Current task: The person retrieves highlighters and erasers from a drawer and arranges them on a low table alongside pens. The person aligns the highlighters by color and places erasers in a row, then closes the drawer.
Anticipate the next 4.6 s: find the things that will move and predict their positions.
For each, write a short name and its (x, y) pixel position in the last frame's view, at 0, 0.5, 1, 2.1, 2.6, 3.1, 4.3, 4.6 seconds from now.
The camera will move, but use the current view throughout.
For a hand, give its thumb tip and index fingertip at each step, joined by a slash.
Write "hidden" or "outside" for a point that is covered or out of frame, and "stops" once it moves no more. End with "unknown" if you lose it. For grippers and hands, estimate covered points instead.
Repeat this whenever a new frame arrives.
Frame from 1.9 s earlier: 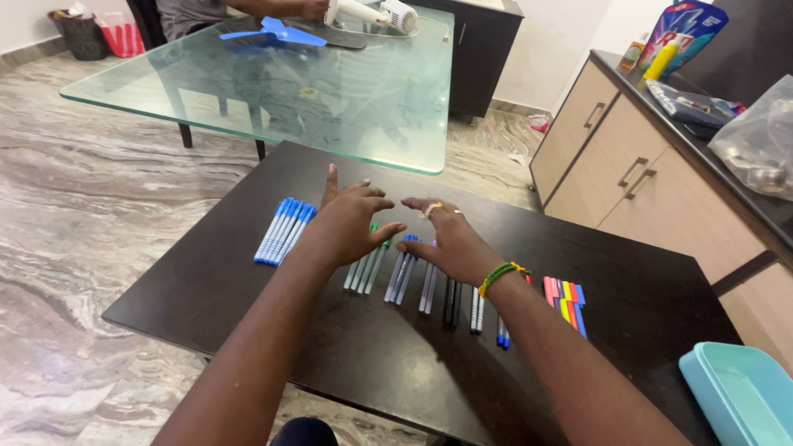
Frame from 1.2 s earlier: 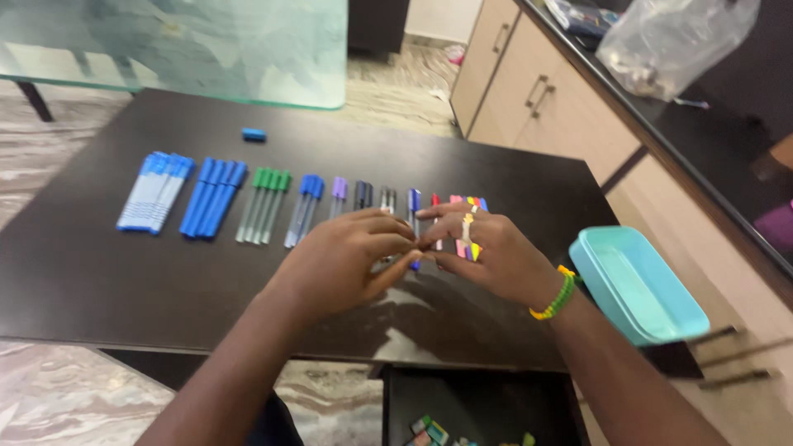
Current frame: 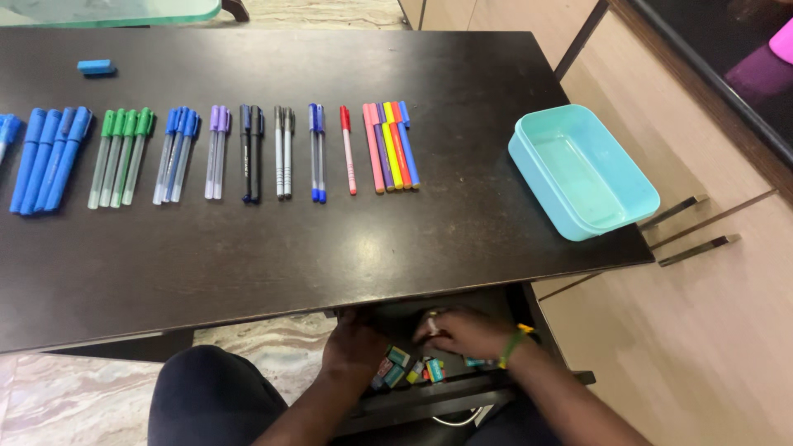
left hand: (378, 342)/(385, 329) (372, 345)/(380, 337) (401, 361)/(409, 342) (401, 354)/(395, 350) (388, 350)/(404, 339) (392, 351)/(407, 326) (389, 363)/(403, 348) (389, 350)/(407, 346)
right hand: (427, 344)/(416, 339) (438, 331)/(428, 329) (446, 372)/(430, 354) (483, 353)/(463, 330) (463, 331)/(439, 317) (480, 355)/(469, 337) (457, 319)/(442, 308) (473, 325)/(462, 307)

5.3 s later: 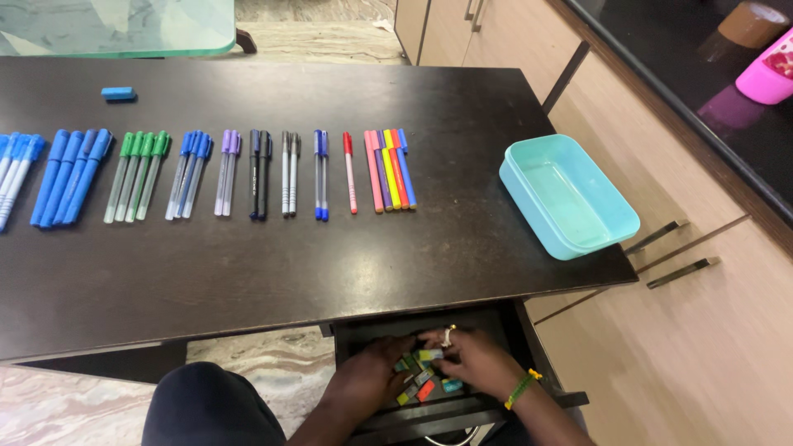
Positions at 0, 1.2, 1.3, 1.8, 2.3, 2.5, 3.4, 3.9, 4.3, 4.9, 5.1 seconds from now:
blue eraser: (118, 93) (118, 93) (118, 93) (118, 93) (118, 93) (118, 93) (151, 110) (152, 108) stops
white eraser with yellow-green end: (430, 354) (168, 205) (141, 176) (131, 100) (127, 93) (107, 94) (128, 112) (133, 109) (136, 109) stops
left hand: (407, 377)/(411, 338) (156, 230)/(164, 196) (112, 151)/(114, 126) (93, 115)/(98, 90) (112, 113)/(109, 78) (114, 104)/(108, 67) (112, 112)/(124, 108) (117, 105)/(132, 101) (117, 108)/(133, 105) (118, 103)/(132, 105) (119, 101)/(133, 104)
right hand: (436, 366)/(420, 336) (200, 222)/(171, 189) (173, 192)/(148, 160) (141, 110)/(143, 96) (138, 103)/(135, 88) (123, 103)/(123, 84) (160, 113)/(150, 102) (161, 109)/(155, 98) (163, 110)/(159, 99) stops

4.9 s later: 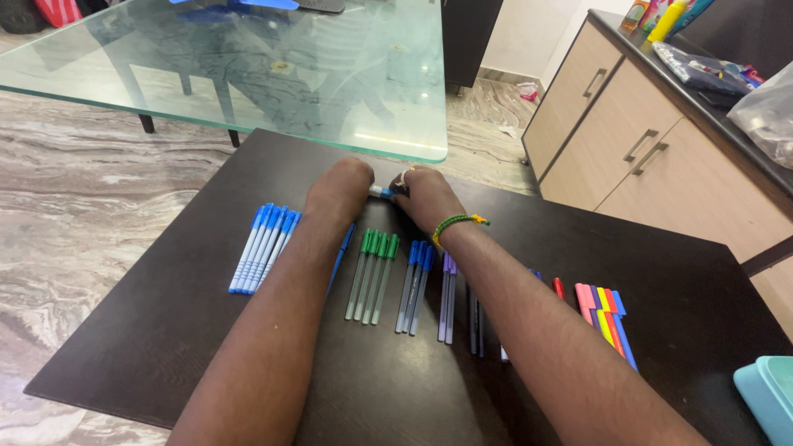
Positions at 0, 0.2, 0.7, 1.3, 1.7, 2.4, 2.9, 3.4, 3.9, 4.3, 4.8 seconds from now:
white eraser with yellow-green end: hidden hidden hidden hidden hidden hidden hidden outside outside (587, 442) (407, 220)
left hand: (359, 183)/(365, 184) (360, 181)/(366, 183) (372, 183)/(380, 164) (553, 280)/(554, 264) outside outside outside outside outside outside/(572, 430) (367, 167)/(376, 156)
right hand: (396, 198)/(394, 188) (397, 197)/(395, 187) (398, 199)/(401, 180) (545, 292)/(548, 273) outside outside outside outside outside outside/(609, 433) (421, 226)/(419, 215)

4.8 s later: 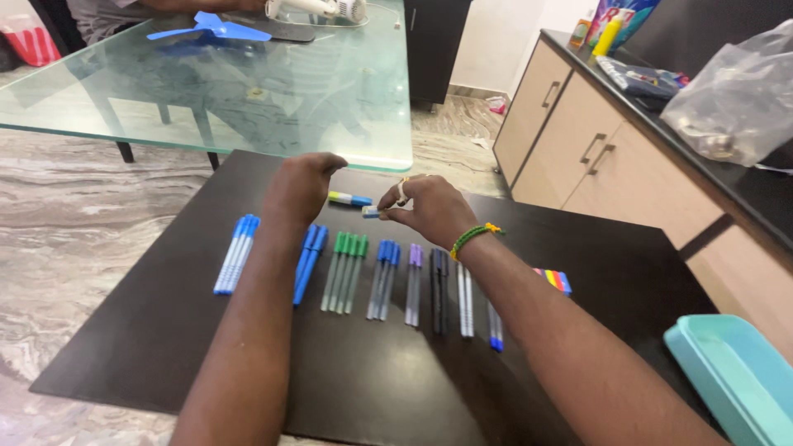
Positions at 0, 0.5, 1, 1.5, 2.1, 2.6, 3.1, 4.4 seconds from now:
white eraser with yellow-green end: (372, 212) (344, 208) (336, 204) (341, 200) stops
left hand: (335, 169)/(343, 160) (317, 176)/(330, 167) (332, 200)/(337, 175) (332, 200)/(336, 186) (331, 197)/(336, 193) (331, 193)/(336, 193) (333, 198)/(333, 192) (334, 197)/(328, 197)
right hand: (384, 216)/(382, 207) (353, 212)/(355, 206) (342, 204)/(349, 198) (355, 208)/(355, 182) (366, 203)/(361, 190) stops

